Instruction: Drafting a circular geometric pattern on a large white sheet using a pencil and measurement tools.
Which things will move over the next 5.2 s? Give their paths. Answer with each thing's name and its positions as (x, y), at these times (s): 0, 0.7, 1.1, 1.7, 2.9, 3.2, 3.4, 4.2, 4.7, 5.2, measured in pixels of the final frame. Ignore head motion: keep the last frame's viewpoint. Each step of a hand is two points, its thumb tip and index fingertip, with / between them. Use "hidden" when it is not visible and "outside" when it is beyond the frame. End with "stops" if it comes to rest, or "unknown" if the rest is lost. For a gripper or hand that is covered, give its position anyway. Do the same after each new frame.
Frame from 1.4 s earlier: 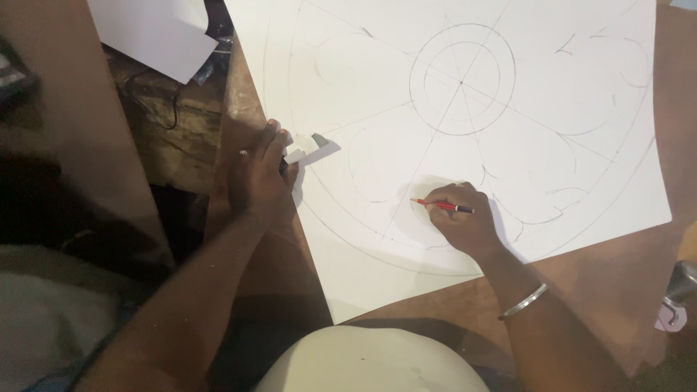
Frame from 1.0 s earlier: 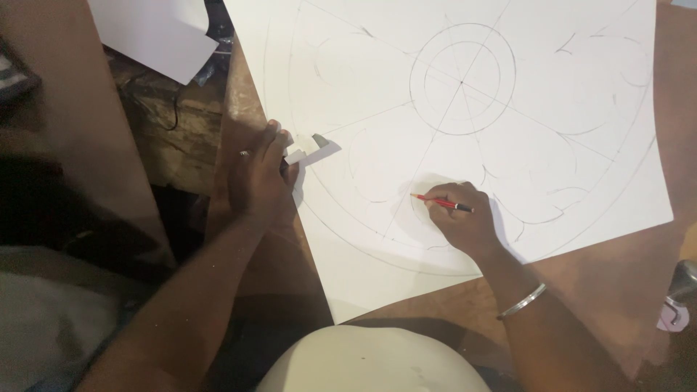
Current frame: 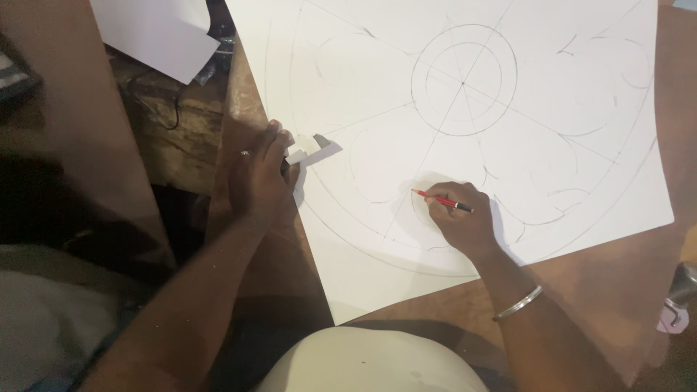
small white eraser-like tool with a grey tip: (306, 147) (306, 148) (306, 148) (306, 147) (304, 149) (304, 148) (304, 148) (304, 149) (305, 150) (314, 169)
left hand: (294, 169)/(287, 136) (294, 168)/(285, 135) (294, 170)/(285, 136) (293, 169)/(285, 135) (293, 169)/(283, 137) (292, 169)/(282, 135) (291, 168)/(283, 135) (291, 168)/(282, 134) (290, 170)/(283, 136) (303, 190)/(287, 153)

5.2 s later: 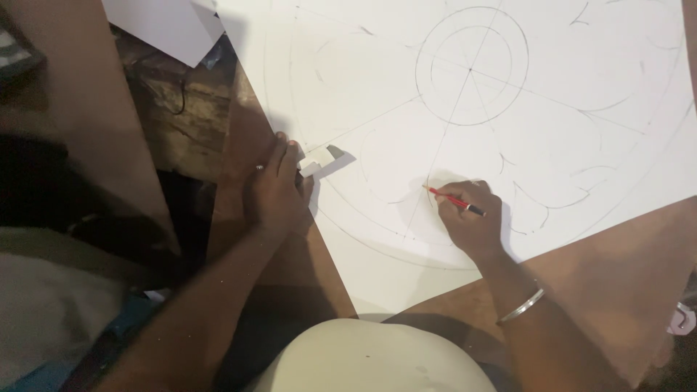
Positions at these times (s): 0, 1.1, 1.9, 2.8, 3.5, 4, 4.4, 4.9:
red and black pencil: (454, 200) (456, 197) (456, 195) (456, 193) (457, 197) (437, 199) (390, 190) (390, 189)
left hand: (307, 182)/(292, 143) (305, 180)/(290, 145) (306, 183)/(289, 147) (306, 183)/(289, 147) (305, 183)/(288, 147) (299, 183)/(282, 147) stops
right hand: (443, 198)/(442, 192) (442, 195)/(442, 187) (443, 192)/(445, 184) (442, 189)/(445, 182) (443, 196)/(443, 191) (424, 203)/(419, 194) (379, 198)/(373, 193) (380, 196)/(373, 191)

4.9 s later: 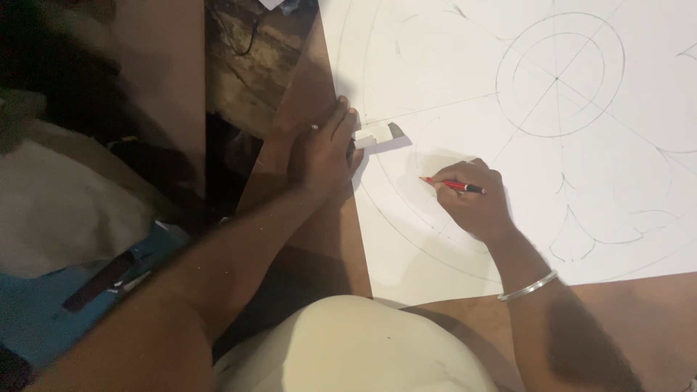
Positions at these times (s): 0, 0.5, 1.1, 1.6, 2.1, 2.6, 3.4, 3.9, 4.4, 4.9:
red and black pencil: (453, 184) (453, 183) (453, 179) (453, 176) (452, 172) (452, 170) (453, 169) (451, 174) stops
right hand: (441, 188)/(435, 182) (441, 187)/(437, 181) (441, 182)/(438, 174) (440, 177)/(437, 169) (441, 173)/(438, 165) (441, 170)/(439, 162) (440, 170)/(437, 160) (439, 176)/(435, 167) (440, 181)/(439, 174) (439, 180)/(437, 173)

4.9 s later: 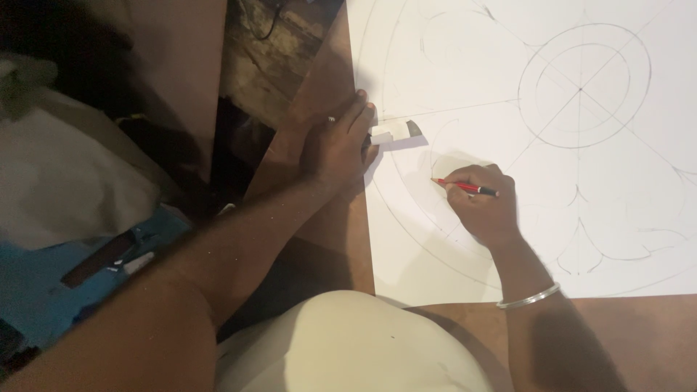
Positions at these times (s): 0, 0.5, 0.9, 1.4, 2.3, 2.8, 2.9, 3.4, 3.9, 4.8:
red and black pencil: (466, 186) (466, 187) (466, 185) (464, 182) (448, 168) (463, 171) (462, 176) (456, 183) stops
small white eraser-like tool with a grey tip: (395, 132) (395, 132) (395, 132) (395, 132) (399, 126) (339, 115) (325, 134) (394, 269) stops
left hand: (374, 149)/(372, 106) (373, 151)/(371, 108) (373, 148)/(372, 108) (374, 149)/(371, 107) (376, 144)/(376, 104) (337, 129)/(315, 106) (318, 146)/(303, 124) (366, 252)/(376, 236) (384, 259)/(391, 243) (385, 264)/(387, 247)
right hand: (451, 188)/(450, 180) (451, 189)/(449, 181) (452, 185)/(450, 177) (451, 182)/(450, 173) (433, 173)/(430, 164) (447, 176)/(447, 168) (448, 181)/(445, 172) (447, 187)/(441, 179) stops

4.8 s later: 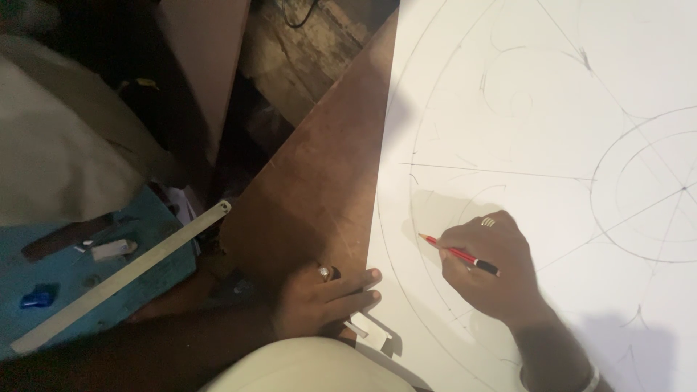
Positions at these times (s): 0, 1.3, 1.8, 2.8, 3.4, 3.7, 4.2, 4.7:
red and black pencil: (460, 254) (458, 247) (458, 244) (459, 242) (459, 252) (460, 255) (461, 283) (454, 277)
left hand: (356, 320)/(365, 297) (357, 329)/(367, 298) (355, 326)/(367, 300) (358, 309)/(368, 299) (362, 326)/(367, 298) (357, 325)/(367, 295) (357, 331)/(370, 301) (358, 338)/(369, 299)
right hand: (451, 255)/(444, 245) (446, 246)/(443, 237) (445, 241)/(443, 231) (447, 240)/(444, 230) (448, 253)/(441, 246) (449, 256)/(441, 246) (448, 274)/(447, 265) (442, 270)/(442, 260)

